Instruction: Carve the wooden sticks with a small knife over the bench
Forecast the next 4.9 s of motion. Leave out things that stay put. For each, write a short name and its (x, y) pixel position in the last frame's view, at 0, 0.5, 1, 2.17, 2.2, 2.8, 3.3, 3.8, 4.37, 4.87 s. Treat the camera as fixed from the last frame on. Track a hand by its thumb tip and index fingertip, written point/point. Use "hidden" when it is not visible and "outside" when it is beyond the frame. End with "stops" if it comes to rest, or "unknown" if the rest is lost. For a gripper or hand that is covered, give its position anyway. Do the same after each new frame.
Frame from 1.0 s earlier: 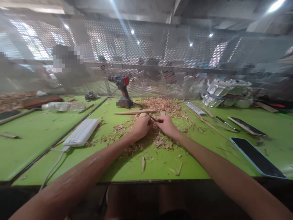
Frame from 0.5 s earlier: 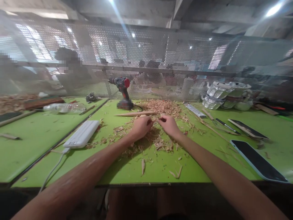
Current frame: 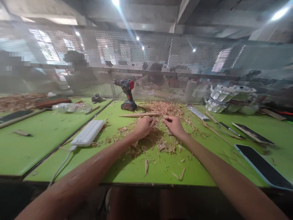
small dark carving knife: (167, 119) (166, 120) (166, 120) (166, 119) (166, 119) (165, 120) (163, 119) (163, 121) (160, 124) (163, 122)
left hand: (155, 119)/(152, 127) (153, 122)/(151, 126) (151, 121)/(154, 121) (155, 121)/(159, 120) (156, 122)/(160, 120) (155, 120)/(156, 119) (158, 111)/(163, 118) (157, 111)/(162, 120) (157, 110)/(162, 116) (158, 113)/(160, 119)
right hand: (161, 119)/(165, 125) (160, 119)/(164, 124) (160, 120)/(164, 125) (160, 120)/(162, 119) (160, 120)/(162, 119) (159, 121)/(160, 120) (156, 124)/(157, 118) (155, 125)/(156, 124) (155, 126)/(154, 125) (156, 123)/(157, 125)

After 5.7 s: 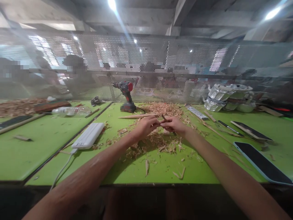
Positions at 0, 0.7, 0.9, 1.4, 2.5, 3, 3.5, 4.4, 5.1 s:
right hand: (159, 126)/(159, 125) (157, 123)/(162, 126) (157, 123)/(162, 127) (156, 124)/(161, 128) (157, 120)/(163, 125) (158, 123)/(158, 125) (158, 123)/(159, 126) (156, 122)/(159, 124) (156, 123)/(161, 127)

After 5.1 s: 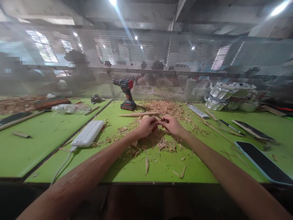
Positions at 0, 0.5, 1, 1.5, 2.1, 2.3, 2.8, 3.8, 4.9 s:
right hand: (156, 122)/(161, 125) (156, 123)/(162, 126) (156, 124)/(160, 124) (158, 125)/(162, 126) (160, 128)/(162, 127) (160, 126)/(162, 126) (157, 123)/(161, 122) stops

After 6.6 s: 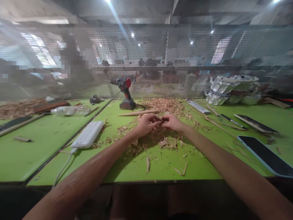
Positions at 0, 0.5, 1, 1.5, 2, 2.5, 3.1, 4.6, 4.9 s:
small dark carving knife: (160, 119) (160, 119) (165, 121) (164, 120) (164, 120) (165, 122) (162, 116) (160, 114) (160, 114)
small thin wooden stick: (160, 122) (159, 122) (159, 119) (159, 119) (159, 120) (157, 118) (149, 110) (155, 119) (156, 119)
left hand: (162, 123)/(161, 121) (162, 122)/(160, 122) (158, 119)/(159, 120) (159, 121)/(159, 120) (160, 121)/(159, 121) (160, 118)/(158, 118) (155, 116)/(154, 113) (155, 118)/(155, 119) (155, 119)/(154, 120)
right hand: (158, 127)/(160, 124) (158, 126)/(160, 123) (158, 118)/(163, 122) (157, 119)/(163, 122) (158, 121)/(162, 123) (157, 119)/(160, 123) (157, 115)/(161, 117) (156, 117)/(160, 120) (156, 118)/(160, 120)

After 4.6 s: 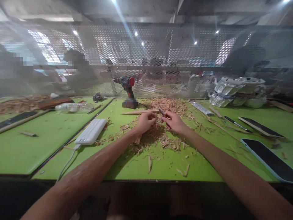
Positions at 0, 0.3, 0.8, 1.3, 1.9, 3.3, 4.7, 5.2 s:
left hand: (157, 118)/(157, 119) (157, 119)/(156, 119) (157, 120)/(156, 120) (157, 121)/(156, 120) (160, 122)/(157, 121) (159, 124)/(159, 122) (158, 121)/(157, 121) (158, 122)/(157, 122)

